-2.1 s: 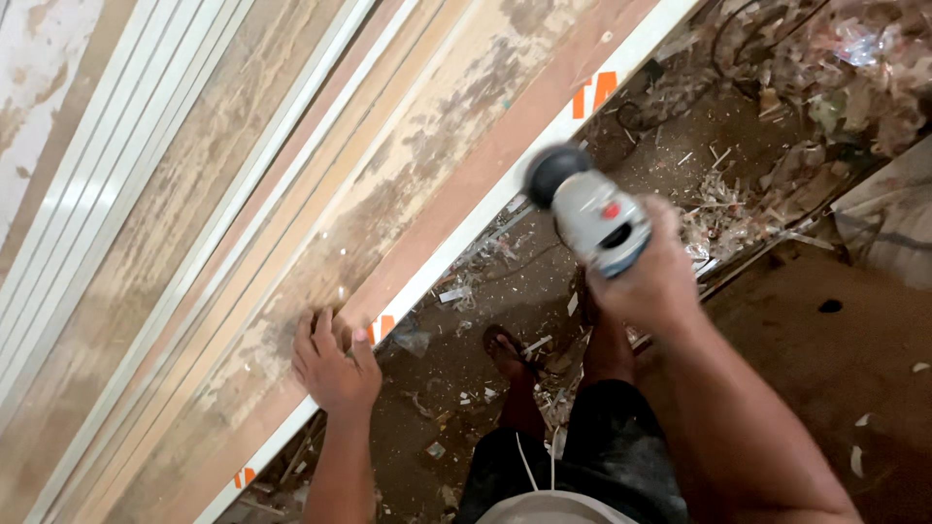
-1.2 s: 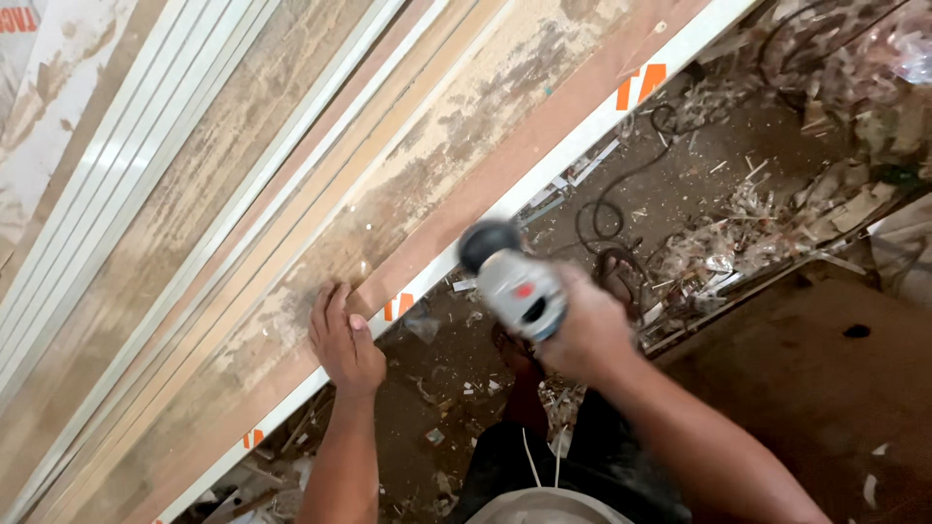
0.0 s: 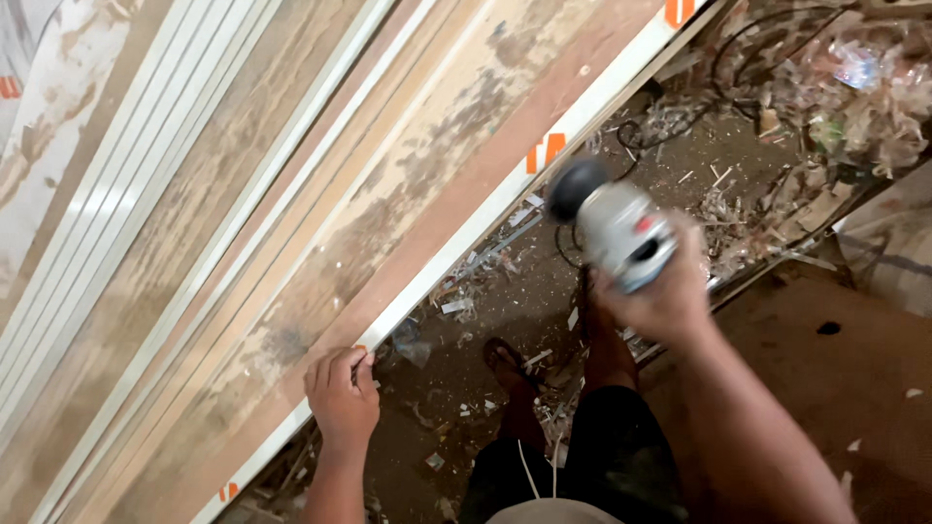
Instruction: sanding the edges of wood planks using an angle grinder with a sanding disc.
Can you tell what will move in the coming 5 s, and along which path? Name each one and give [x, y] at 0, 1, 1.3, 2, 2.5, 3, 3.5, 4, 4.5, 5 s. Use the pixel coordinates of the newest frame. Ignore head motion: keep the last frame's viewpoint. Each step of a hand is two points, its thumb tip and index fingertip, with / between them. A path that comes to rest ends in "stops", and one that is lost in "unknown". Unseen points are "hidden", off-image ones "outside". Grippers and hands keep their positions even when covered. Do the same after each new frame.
angle grinder with sanding disc: [623, 233] [716, 109] [811, 28] [556, 256] [796, 19] outside [725, 77] outside outside [787, 21]
long white-edged wood plank with orange logos: [488, 211] [517, 185] [528, 177] [519, 186] [536, 149] [562, 121] [571, 110] [587, 99] [579, 99] [600, 85]
left hand: [367, 357]/[366, 355] [392, 275]/[374, 271] [391, 272]/[376, 269] [389, 278]/[366, 269] [494, 165]/[451, 157] [530, 120]/[488, 111] [524, 120]/[490, 107] [531, 124]/[492, 113] [531, 122]/[492, 111] [559, 102]/[508, 97]
right hand: [618, 265]/[646, 222] [694, 160]/[756, 84] [759, 74]/[850, 2] [573, 283]/[584, 227] [771, 80]/outside outside [745, 120]/[770, 44] outside [837, 7]/outside [796, 60]/outside

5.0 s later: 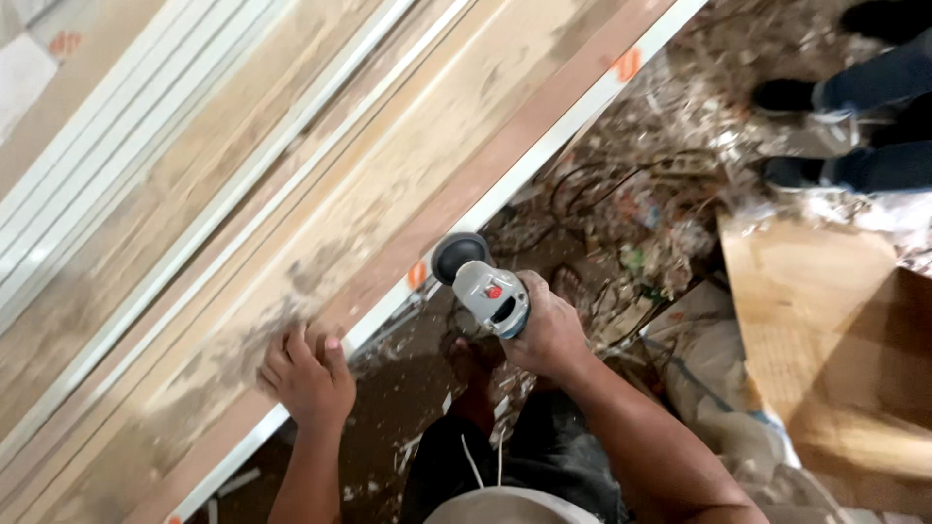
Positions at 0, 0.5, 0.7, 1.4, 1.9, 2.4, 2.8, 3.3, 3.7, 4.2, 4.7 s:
angle grinder with sanding disc: [491, 297] [658, 140] [720, 86] [560, 218] [648, 144] [786, 28] outside outside [707, 84] [686, 102] outside
long white-edged wood plank with orange logos: [379, 313] [452, 242] [457, 235] [430, 255] [497, 194] [524, 167] [535, 157] [523, 160] [502, 177] [514, 167] [529, 161]
left hand: [336, 337]/[304, 321] [415, 251]/[383, 237] [418, 249]/[387, 235] [397, 257]/[385, 236] [481, 188]/[445, 173] [499, 168]/[464, 160] [500, 163]/[470, 153] [500, 160]/[468, 154] [473, 163]/[466, 147] [477, 166]/[466, 150] [481, 174]/[455, 166]
right hand: [495, 325]/[515, 272] [642, 176]/[693, 132] [695, 123]/[740, 73] [559, 258]/[593, 205] [643, 181]/[679, 132] [768, 68]/[823, 17] [824, 1]/outside [797, 6]/outside [730, 53]/[706, 76] [686, 142]/[727, 85] outside

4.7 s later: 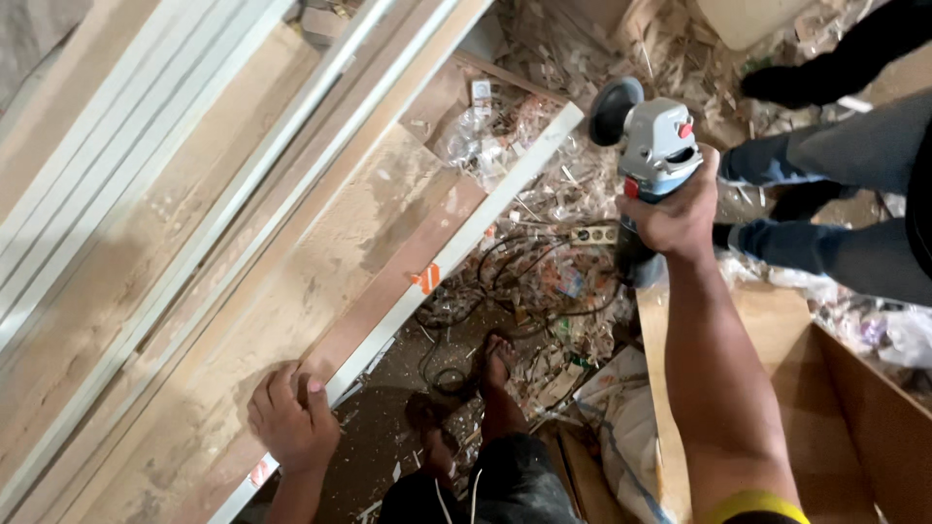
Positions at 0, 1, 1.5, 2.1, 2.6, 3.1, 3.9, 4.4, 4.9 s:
angle grinder with sanding disc: [655, 163] [568, 258] [563, 398] [682, 231] [695, 110] [674, 114] [673, 114] [663, 105] [658, 120]
long white-edged wood plank with orange logos: [371, 346] [369, 343] [392, 313] [417, 279] [416, 291] [437, 273] stops
right hand: [623, 200]/[679, 158] [553, 289]/[591, 238] [523, 429]/[580, 378] [671, 226]/[676, 193] [685, 131]/[649, 97] [672, 134]/[630, 101] [677, 132]/[647, 99] [673, 124]/[638, 94] [668, 144]/[640, 106]

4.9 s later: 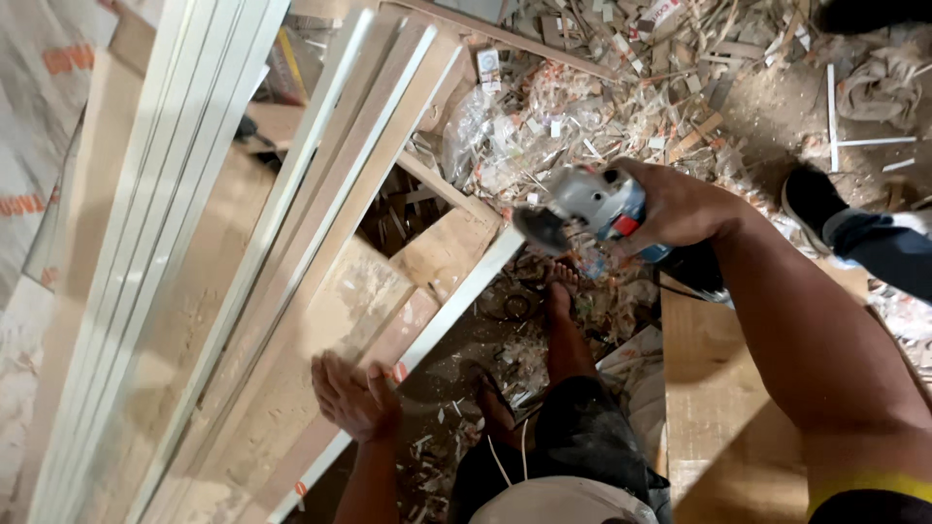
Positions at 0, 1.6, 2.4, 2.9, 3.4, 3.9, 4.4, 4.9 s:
angle grinder with sanding disc: [615, 215] hidden hidden outside outside outside outside outside
long white-edged wood plank with orange logos: [399, 373] outside outside outside outside outside outside outside
left hand: [371, 368]/[328, 354] outside outside outside outside outside outside outside

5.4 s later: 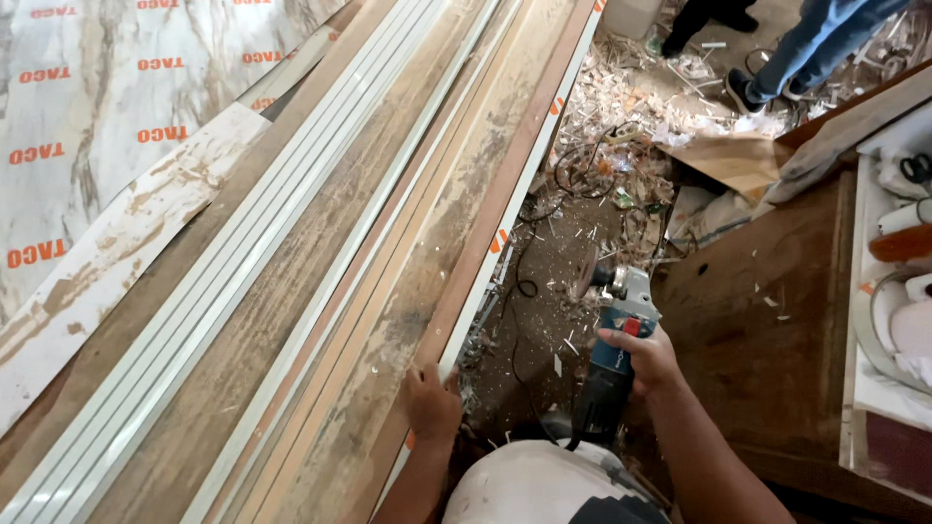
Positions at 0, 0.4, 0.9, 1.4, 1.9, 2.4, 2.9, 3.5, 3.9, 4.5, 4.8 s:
angle grinder with sanding disc: [617, 342] [644, 357] [658, 375] [628, 403] [636, 371] [658, 287] [669, 274] [632, 306] [577, 497] outside outside
long white-edged wood plank with orange logos: [473, 298] [484, 278] [460, 296] [460, 296] [482, 257] [505, 208] [506, 205] [474, 297] [448, 367] [414, 449] [398, 487]
left hand: [452, 370]/[434, 372] [477, 307]/[459, 308] unknown
right hand: [601, 333]/[611, 318] [620, 357]/[641, 341] [632, 372]/[649, 351] [610, 400]/[627, 378] [623, 361]/[631, 343] [646, 278]/[655, 270] [659, 271]/[660, 267] [617, 313]/[624, 302] [552, 512]/[573, 453] outside outside

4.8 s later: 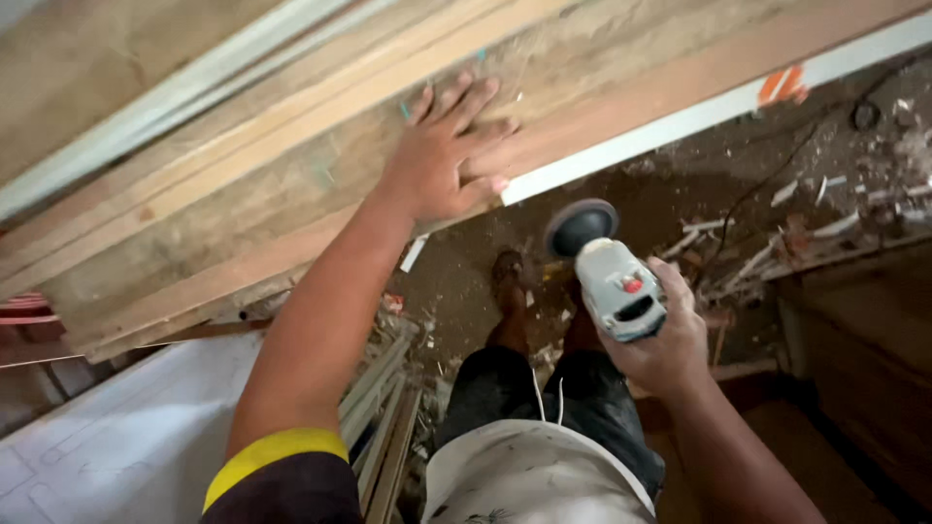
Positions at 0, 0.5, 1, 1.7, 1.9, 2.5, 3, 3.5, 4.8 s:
angle grinder with sanding disc: [616, 285] [554, 278] [603, 258] [564, 270] [551, 273] [660, 238] [541, 274] [682, 227] outside
long white-edged wood plank with orange logos: [721, 106] [713, 113] [712, 114] [702, 117] [693, 120] [698, 120] [695, 116] [699, 116] [741, 95]
right hand: [601, 327]/[654, 264] [550, 322]/[591, 257] [586, 297]/[646, 243] [554, 315]/[603, 255] [547, 316]/[591, 255] [614, 275]/[697, 233] [546, 314]/[580, 255] [647, 260]/[729, 215] [892, 161]/outside

